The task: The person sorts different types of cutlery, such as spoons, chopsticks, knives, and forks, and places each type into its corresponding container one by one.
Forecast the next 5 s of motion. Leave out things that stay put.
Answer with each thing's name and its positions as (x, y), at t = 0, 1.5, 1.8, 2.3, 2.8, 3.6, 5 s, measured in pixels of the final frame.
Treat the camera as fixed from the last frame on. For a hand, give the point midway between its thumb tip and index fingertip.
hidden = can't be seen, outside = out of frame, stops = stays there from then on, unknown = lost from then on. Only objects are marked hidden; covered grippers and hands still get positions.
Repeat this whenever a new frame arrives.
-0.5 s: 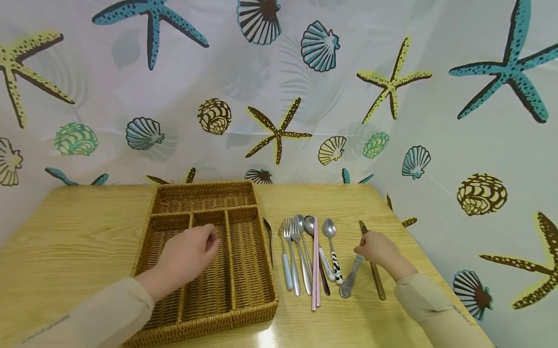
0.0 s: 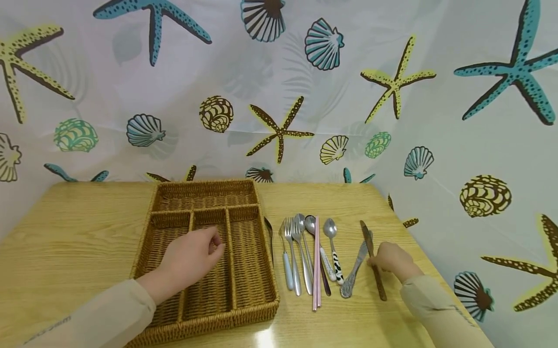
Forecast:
copper-colored table knife: (373, 260) (351, 251) (328, 245) (294, 235) (264, 228) (242, 200) (214, 200)
left hand: (226, 244) (232, 249) (235, 250) (256, 253) (266, 258) (222, 232) (185, 199)
right hand: (370, 262) (350, 249) (327, 247) (295, 237) (267, 230) (272, 230) (340, 243)

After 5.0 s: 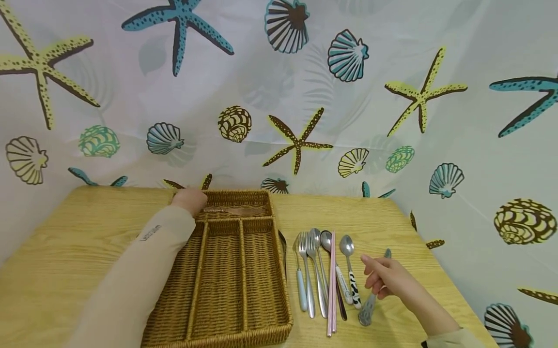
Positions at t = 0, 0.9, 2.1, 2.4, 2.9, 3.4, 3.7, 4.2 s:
silver table knife: (374, 292) (374, 292) (375, 285) (374, 285) (377, 284) (372, 279) (358, 268) (327, 255)
left hand: (200, 207) (200, 213) (209, 210) (210, 212) (209, 217) (212, 220) (212, 218) (219, 219)
right hand: (359, 262) (367, 262) (372, 278) (372, 276) (374, 274) (371, 270) (357, 256) (332, 243)

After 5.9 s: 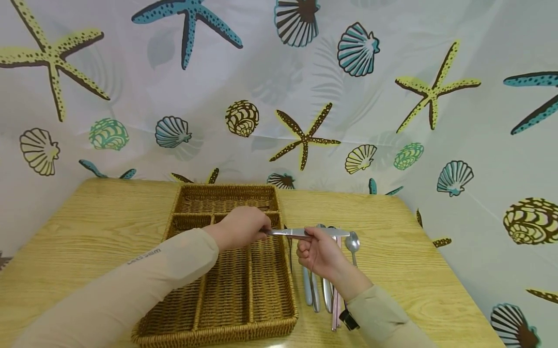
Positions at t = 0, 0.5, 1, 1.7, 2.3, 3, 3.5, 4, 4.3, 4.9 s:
silver table knife: (301, 233) (297, 233) (281, 229) (235, 203) (231, 211) (236, 211) hidden hidden hidden hidden
left hand: (270, 235) (266, 234) (256, 230) (217, 208) (212, 209) (213, 206) (223, 205) (236, 219) (239, 221) (251, 222)
right hand: (303, 229) (298, 228) (298, 228) (312, 230) (333, 234) (361, 234) (359, 265) (357, 271) (360, 270) (354, 260)

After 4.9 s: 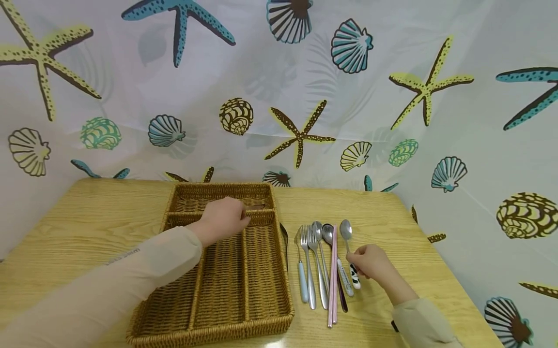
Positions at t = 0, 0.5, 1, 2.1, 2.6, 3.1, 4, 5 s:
spoon with cow-print handle: (350, 255) (311, 246) (268, 246) (180, 266) (186, 267) (174, 280) stops
pink chopstick: (335, 276) (335, 276) (335, 276) (335, 276) (335, 276) (332, 271) (329, 272) (327, 267)
left hand: (246, 220) (259, 228) (272, 235) (195, 248) (195, 252) unknown
right hand: (349, 257) (317, 248) (281, 251) (311, 252) (337, 256) (335, 270) (330, 274) (329, 267)

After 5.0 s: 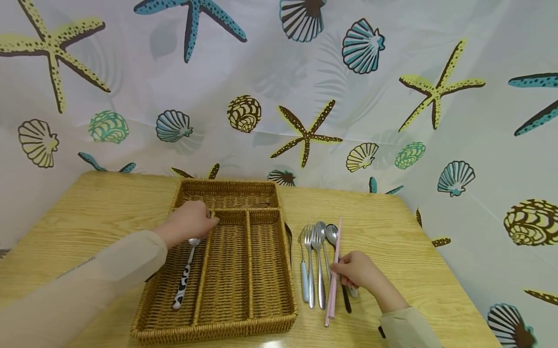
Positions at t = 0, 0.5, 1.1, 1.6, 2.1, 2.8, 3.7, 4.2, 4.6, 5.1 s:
pink chopstick: (336, 268) (313, 261) (272, 258) (260, 254) (235, 249) (235, 263) stops
pink chopstick: (331, 281) (331, 281) (331, 281) (331, 281) (331, 281) (331, 281) (335, 274) (327, 268) (309, 259) (286, 253)
left hand: (215, 224) (229, 221) (264, 226) (261, 229) (239, 225) (238, 237) (241, 223) (242, 222) (250, 221) (272, 224)
right hand: (333, 267) (312, 258) (276, 258) (263, 258) (288, 249) (321, 254) (333, 268) (326, 258) (309, 250) (291, 246)

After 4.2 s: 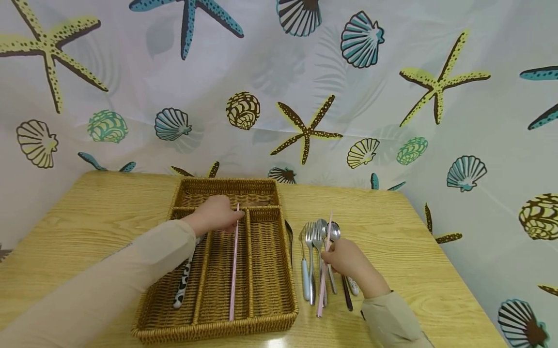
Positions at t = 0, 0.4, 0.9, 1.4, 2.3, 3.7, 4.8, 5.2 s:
pink chopstick: (325, 266) (306, 257) (283, 252) (269, 250) (226, 255) (224, 265) stops
spoon with white handle: (351, 283) (351, 283) (351, 283) (351, 283) (351, 283) (351, 283) (338, 242) (316, 227)
left hand: (242, 220) (250, 220) (272, 222) (270, 225) (235, 229) (241, 217) (243, 213) (257, 211)
right hand: (327, 256) (309, 247) (290, 244) (276, 245) (300, 235) (340, 240) (339, 250) (318, 238)

